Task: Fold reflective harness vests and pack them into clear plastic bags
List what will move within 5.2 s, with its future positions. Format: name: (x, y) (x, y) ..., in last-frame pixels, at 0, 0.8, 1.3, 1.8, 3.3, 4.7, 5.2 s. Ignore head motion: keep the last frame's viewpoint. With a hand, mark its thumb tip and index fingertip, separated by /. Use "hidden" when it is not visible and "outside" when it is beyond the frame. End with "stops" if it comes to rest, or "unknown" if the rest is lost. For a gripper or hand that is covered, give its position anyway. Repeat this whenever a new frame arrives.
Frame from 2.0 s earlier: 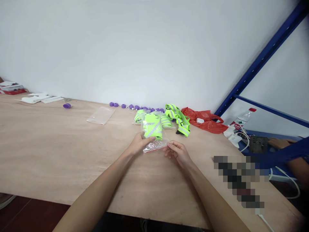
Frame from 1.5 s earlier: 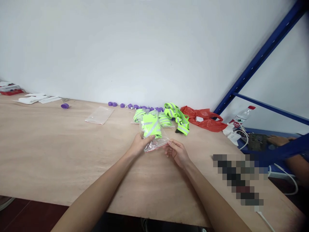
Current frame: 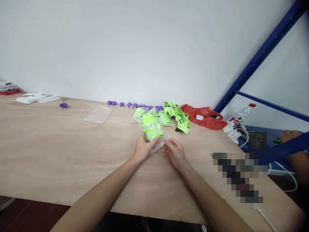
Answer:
right hand: (164, 140)/(165, 142) (163, 141)/(163, 142) (163, 141)/(162, 143) (158, 147)/(158, 151) (161, 143)/(160, 147) (161, 144)/(159, 146) (158, 146)/(156, 149)

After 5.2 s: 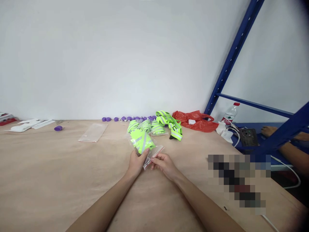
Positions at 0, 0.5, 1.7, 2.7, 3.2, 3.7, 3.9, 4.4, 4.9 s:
folded neon reflective vest in a clear plastic bag: (142, 142) (142, 142) (117, 132) (122, 125) (119, 128) stops
neon reflective harness vest with black buckles: (170, 124) (170, 124) (170, 124) (169, 125) (198, 65) (152, 92) (130, 105) (147, 160) (143, 158)
left hand: (149, 148)/(147, 147) (150, 148)/(148, 146) (122, 135)/(121, 132) (120, 127)/(121, 124) (129, 127)/(127, 119) unknown
right hand: (150, 158)/(150, 161) (151, 158)/(150, 160) (153, 153)/(151, 152) (162, 108)/(163, 109) outside outside (213, 52)/(225, 43) (182, 146)/(195, 147) (165, 152)/(163, 143)

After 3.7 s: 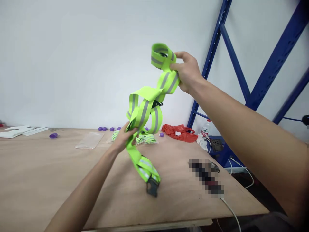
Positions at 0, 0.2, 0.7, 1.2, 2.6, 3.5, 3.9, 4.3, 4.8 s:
neon reflective harness vest with black buckles: (148, 110) (135, 117) (143, 158) (139, 159) (146, 155) (143, 156) (144, 152) (145, 152) (146, 155)
right hand: (170, 69)/(170, 59) (180, 92)/(185, 90) (168, 147)/(177, 149) (156, 155)/(154, 148) (155, 153)/(154, 152) (147, 158)/(148, 153) (155, 151)/(154, 152) (158, 145)/(159, 147) (153, 152)/(151, 149)

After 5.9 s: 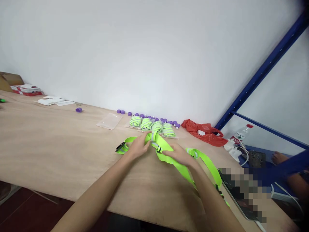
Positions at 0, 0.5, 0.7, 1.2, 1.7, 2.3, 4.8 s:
neon reflective harness vest with black buckles: (164, 148) (185, 122) (187, 125) (162, 161) (162, 163) (168, 159) (160, 148)
left hand: (149, 141)/(152, 132) (158, 145)/(160, 135) (154, 141)/(168, 151) (158, 157)/(152, 165) (172, 183)/(167, 176) (157, 146)/(157, 141) (141, 132)/(140, 137)
right hand: (163, 151)/(160, 148) (201, 100)/(195, 93) (195, 92)/(188, 87) (177, 130)/(184, 140) (177, 154)/(183, 157) (188, 150)/(192, 152) (225, 156)/(230, 153)

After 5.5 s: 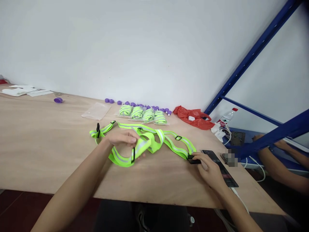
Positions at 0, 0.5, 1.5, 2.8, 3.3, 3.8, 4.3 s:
left hand: (139, 141)/(135, 145) (149, 141)/(148, 139) (141, 132)/(141, 126) (146, 140)/(152, 132) (153, 147)/(161, 134) (152, 130)/(151, 143) (152, 138)/(150, 132)
right hand: (199, 165)/(192, 161) (179, 137)/(174, 136) (161, 143)/(158, 139) (166, 136)/(162, 132) (157, 138)/(157, 136) (157, 138)/(157, 129) (159, 140)/(155, 137)

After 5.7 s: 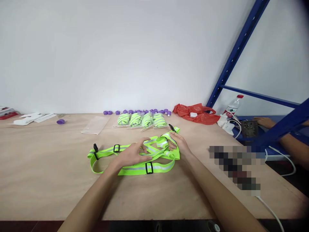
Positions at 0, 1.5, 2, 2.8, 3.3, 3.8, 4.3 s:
neon reflective harness vest with black buckles: (150, 153) (138, 136) (137, 140) (137, 151) (139, 159) (149, 154) (148, 141)
right hand: (168, 133)/(170, 136) (169, 142)/(165, 136) (154, 146)/(156, 143) (145, 166)/(155, 173) (159, 147)/(164, 143) (177, 134)/(178, 128) (207, 123)/(207, 125)

